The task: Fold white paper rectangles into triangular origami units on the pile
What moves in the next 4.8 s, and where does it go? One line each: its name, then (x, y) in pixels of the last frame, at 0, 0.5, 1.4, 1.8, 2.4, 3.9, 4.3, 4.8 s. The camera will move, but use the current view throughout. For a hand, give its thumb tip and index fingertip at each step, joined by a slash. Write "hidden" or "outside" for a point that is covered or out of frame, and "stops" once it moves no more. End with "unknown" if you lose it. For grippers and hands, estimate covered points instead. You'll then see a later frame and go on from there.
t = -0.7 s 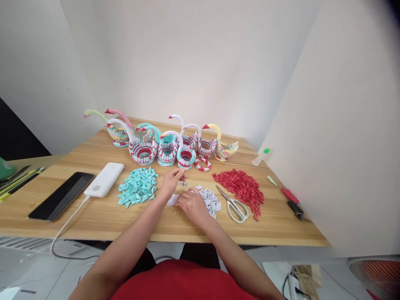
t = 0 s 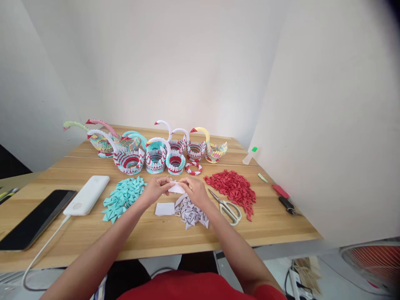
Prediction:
white paper rectangle: (177, 187) (171, 181) (174, 185) stops

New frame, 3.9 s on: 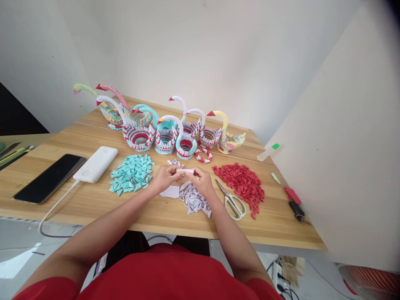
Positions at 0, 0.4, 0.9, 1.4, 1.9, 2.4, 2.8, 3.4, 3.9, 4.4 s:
left hand: (185, 172)/(182, 177) (186, 174)/(183, 178) (185, 171)/(182, 176) (180, 164)/(179, 169) (182, 168)/(182, 173) (183, 171)/(181, 178) (185, 177)/(182, 183) stops

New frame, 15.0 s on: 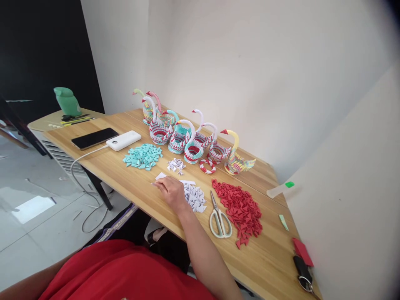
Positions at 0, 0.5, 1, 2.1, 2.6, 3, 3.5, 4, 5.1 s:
white-handled scissors: (218, 217) (218, 217) (218, 217) (218, 217) (218, 217) (218, 217) (218, 217) (212, 207) (212, 209)
white paper rectangle: (155, 183) (155, 182) (157, 182) (153, 201) (170, 181) (193, 177) (188, 178) (186, 177) (188, 173)
right hand: (154, 185)/(154, 185) (156, 184)/(155, 185) (159, 181)/(158, 183) (159, 200)/(155, 203) (173, 182)/(171, 184) (194, 175)/(193, 178) (190, 180)/(189, 182) (215, 210)/(214, 208) (223, 207)/(222, 201)

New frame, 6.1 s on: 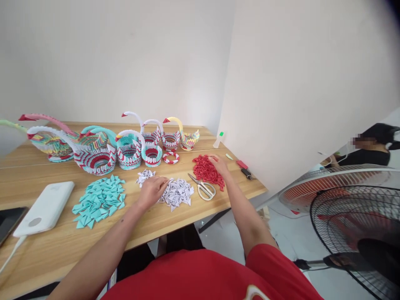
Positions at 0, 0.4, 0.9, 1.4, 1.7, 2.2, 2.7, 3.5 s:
white paper rectangle: (168, 181) (170, 180) (165, 175) (164, 174) (162, 173) (163, 171) (159, 170) (158, 172)
left hand: (168, 182)/(168, 183) (168, 181)/(168, 183) (164, 176)/(166, 179) (165, 175)/(163, 182) (163, 173)/(159, 183) (159, 172)/(161, 174) (158, 171)/(158, 169) (159, 173)/(160, 179)
right hand: (209, 160)/(207, 158) (221, 168)/(220, 166) (178, 174)/(175, 167) (166, 171)/(166, 175) (164, 171)/(163, 173) (166, 172)/(163, 170) (165, 174)/(160, 172) (165, 173)/(162, 175)

